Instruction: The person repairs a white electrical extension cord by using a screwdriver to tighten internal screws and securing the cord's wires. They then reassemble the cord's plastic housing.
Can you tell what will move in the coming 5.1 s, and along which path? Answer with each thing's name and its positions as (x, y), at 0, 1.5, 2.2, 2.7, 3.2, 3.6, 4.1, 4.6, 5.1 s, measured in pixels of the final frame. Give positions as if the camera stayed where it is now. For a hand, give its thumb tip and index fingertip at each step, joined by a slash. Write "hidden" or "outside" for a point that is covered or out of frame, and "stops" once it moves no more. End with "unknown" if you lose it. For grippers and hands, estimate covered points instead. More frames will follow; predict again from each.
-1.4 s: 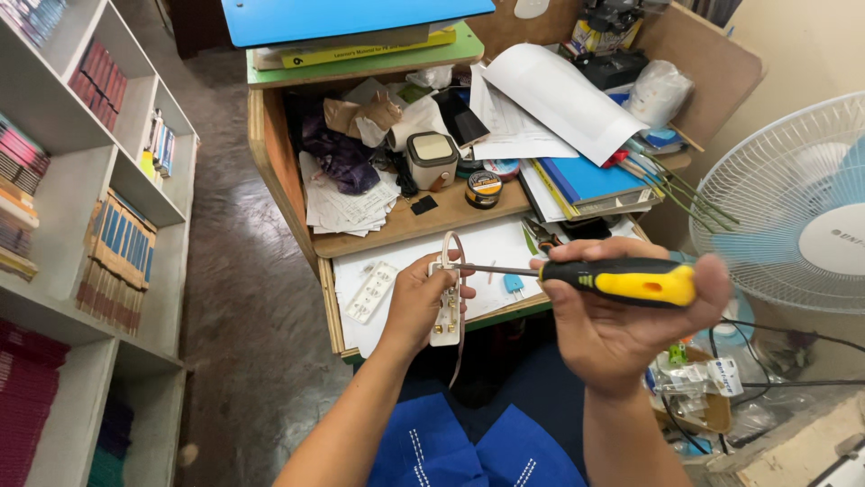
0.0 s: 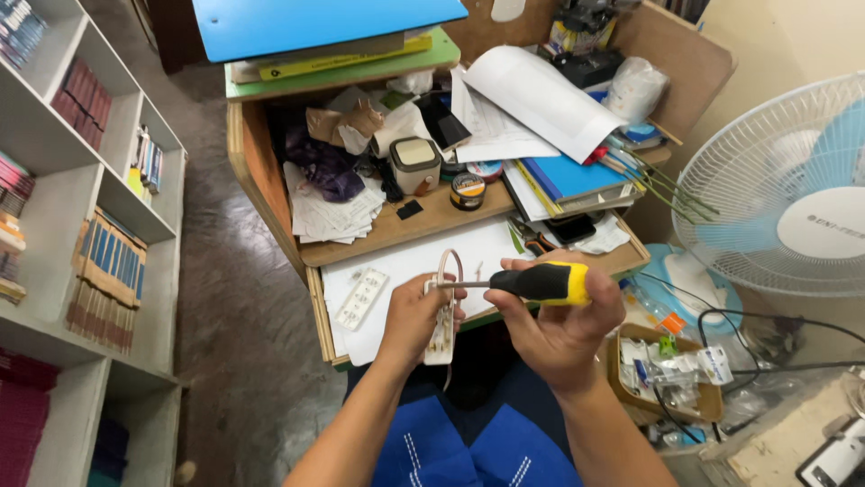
black and yellow screwdriver: (520, 283) (524, 277) (518, 269) (585, 278) (569, 277) (539, 291) (522, 281) (545, 299) (550, 293)
white extension socket base with cord: (439, 325) (432, 322) (426, 313) (429, 303) (432, 306) (427, 308) (422, 319) (426, 325) (429, 324)
left hand: (451, 292)/(456, 280) (442, 290)/(444, 278) (435, 282)/(436, 269) (439, 274)/(443, 255) (442, 275)/(443, 255) (436, 278)/(440, 255) (428, 289)/(429, 268) (437, 295)/(440, 274) (436, 294)/(439, 272)
right hand: (496, 298)/(596, 270) (497, 293)/(592, 269) (491, 280)/(608, 259) (549, 280)/(699, 296) (534, 282)/(672, 282) (500, 293)/(645, 305) (496, 298)/(574, 257) (518, 305)/(614, 283) (521, 303)/(627, 276)

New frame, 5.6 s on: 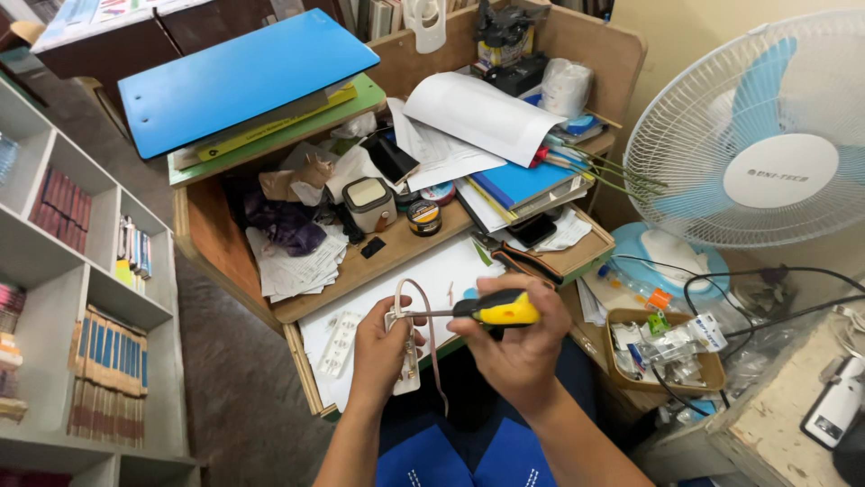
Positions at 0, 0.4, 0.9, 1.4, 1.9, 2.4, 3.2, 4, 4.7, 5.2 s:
black and yellow screwdriver: (480, 310) (467, 298) (483, 301) (461, 299) (485, 316) (492, 311) (473, 319) (480, 312) (479, 299) (477, 296)
left hand: (405, 323)/(413, 303) (401, 322)/(406, 302) (396, 318)/(396, 294) (396, 317)/(396, 290) (402, 319)/(408, 294) (407, 319)/(407, 293) (404, 320)/(405, 296) (405, 320)/(404, 301) (406, 323)/(404, 305) (401, 320)/(397, 302)
right hand: (456, 325)/(532, 289) (467, 318)/(512, 274) (464, 301)/(553, 275) (449, 310)/(518, 269) (481, 328)/(556, 308) (486, 320)/(582, 290) (459, 333)/(547, 293) (464, 321)/(561, 291) (468, 312)/(557, 276) (468, 307)/(555, 271)

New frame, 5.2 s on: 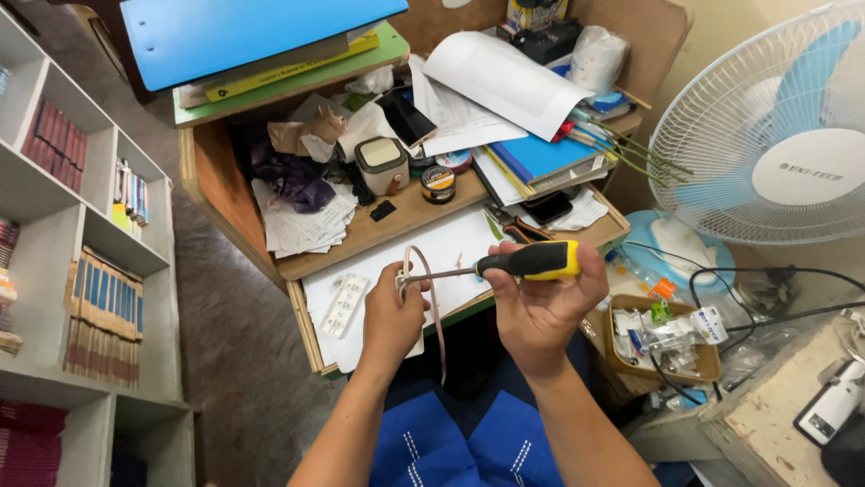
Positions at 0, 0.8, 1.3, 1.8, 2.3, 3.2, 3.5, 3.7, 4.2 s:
black and yellow screwdriver: (503, 265) (502, 258) (529, 258) (527, 264) (499, 299) (509, 270) (529, 283) (589, 251) (528, 250)
white extension socket base with cord: (411, 314) (414, 308) (420, 314) (420, 315) (420, 330) (420, 317) (419, 317) (409, 318) (414, 326)
left hand: (414, 285)/(410, 266) (414, 280)/(409, 258) (426, 283)/(427, 261) (426, 284)/(423, 260) (438, 304)/(442, 280) (424, 289)/(419, 266) (423, 292)/(418, 270) (416, 286)/(416, 271) (416, 277)/(428, 280)
right hand: (491, 275)/(590, 245) (488, 272)/(587, 242) (516, 267)/(626, 239) (513, 272)/(618, 242) (491, 318)/(567, 276) (484, 279)/(586, 247) (500, 289)/(625, 278) (577, 251)/(682, 254) (526, 252)/(561, 266)

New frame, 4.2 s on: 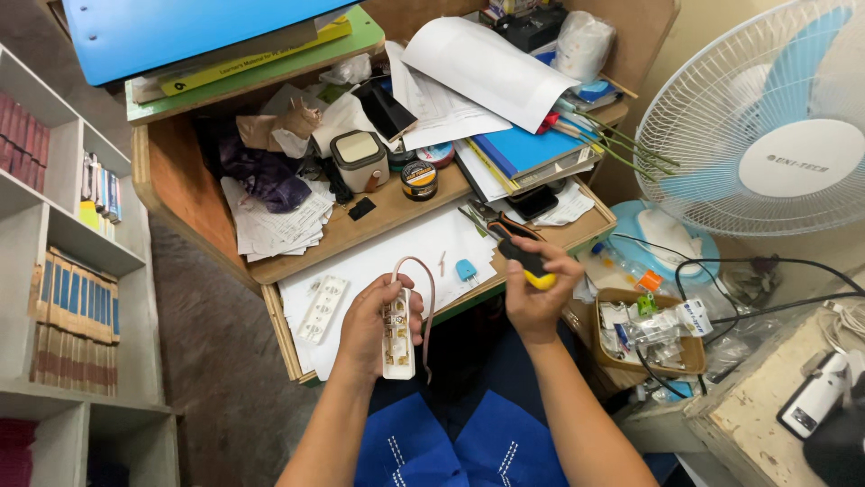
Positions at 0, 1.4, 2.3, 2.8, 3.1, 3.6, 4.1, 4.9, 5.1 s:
black and yellow screwdriver: (514, 253) (489, 245) stops
white extension socket base with cord: (396, 334) (406, 332) (401, 337) (401, 327) (395, 287) (362, 293) (354, 295) (260, 341) (259, 345)
left hand: (397, 283)/(410, 286) (404, 306)/(418, 327) (405, 323)/(405, 333) (405, 321)/(387, 336) (331, 258)/(368, 242) (310, 270)/(355, 252) (302, 271)/(347, 253) (200, 330)/(249, 299) (201, 336)/(247, 304)
right hand: (512, 255)/(548, 269) (445, 308)/(442, 302) (419, 329)/(410, 318) (420, 327)/(413, 320) (436, 291)/(429, 289) (400, 334)/(401, 353) (389, 335)/(396, 353) (347, 320)/(340, 314) (334, 309)/(326, 307)

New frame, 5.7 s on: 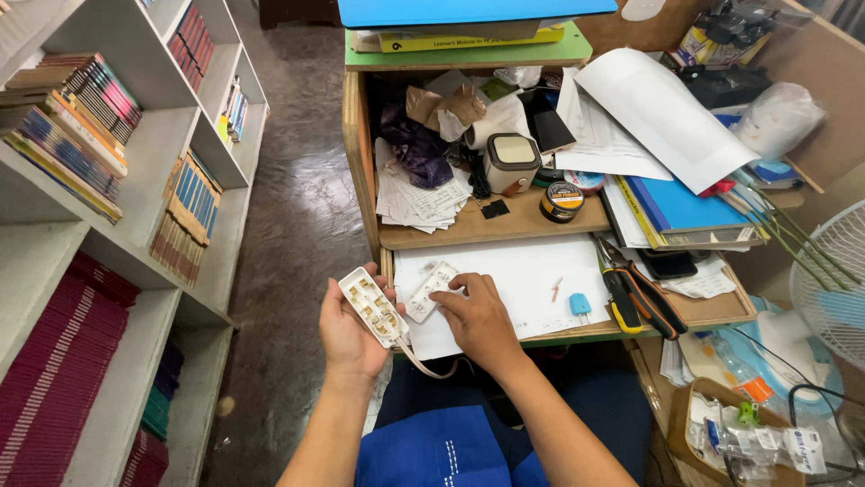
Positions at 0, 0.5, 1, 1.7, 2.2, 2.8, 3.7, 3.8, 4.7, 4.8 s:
white extension socket base with cord: (373, 307) (407, 304) (464, 294) (477, 291) (469, 290) (472, 287) (472, 292) (473, 292) stops
white extension socket cover: (430, 291) (483, 272) (519, 265) (505, 274) (524, 278) (513, 277) (488, 287) stops
left hand: (334, 280)/(376, 266) (371, 269)/(415, 263) (437, 256)/(478, 254) (505, 276)/(494, 257) (438, 252)/(483, 256) (437, 251)/(482, 253) (448, 256)/(486, 255) (448, 256)/(486, 255) (455, 257)/(491, 257) (455, 257)/(491, 256)
right hand: (445, 306)/(435, 299) (504, 279)/(497, 272) (537, 270)/(532, 252) (499, 302)/(513, 265) (525, 303)/(529, 266) (522, 306)/(523, 276) (486, 320)/(497, 293) stops

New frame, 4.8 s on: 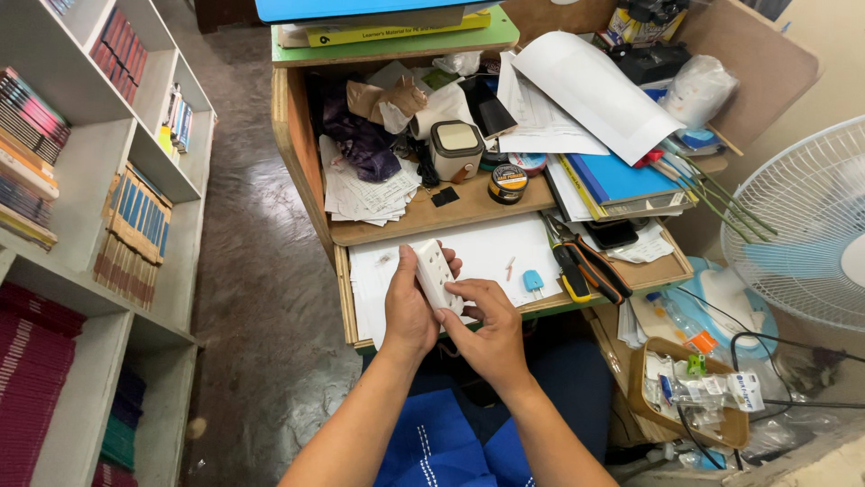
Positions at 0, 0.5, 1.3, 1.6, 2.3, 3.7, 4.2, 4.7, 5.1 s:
white extension socket cover: (441, 277) (440, 277) (443, 276) (442, 270) (444, 272) (465, 272) (478, 272) stops
left hand: (402, 249)/(439, 245) (404, 250)/(440, 246) (410, 250)/(446, 245) (462, 270)/(446, 245) (463, 271)/(451, 249) (396, 247)/(457, 241) (387, 238)/(446, 235) (389, 240)/(450, 239) (392, 241)/(454, 241)
right hand: (439, 310)/(448, 284) (438, 311)/(448, 284) (441, 309)/(451, 278) (444, 312)/(453, 278) (446, 316)/(461, 271) (482, 289)/(475, 269) (489, 299)/(485, 266) (500, 294)/(489, 268) (502, 295)/(490, 271)

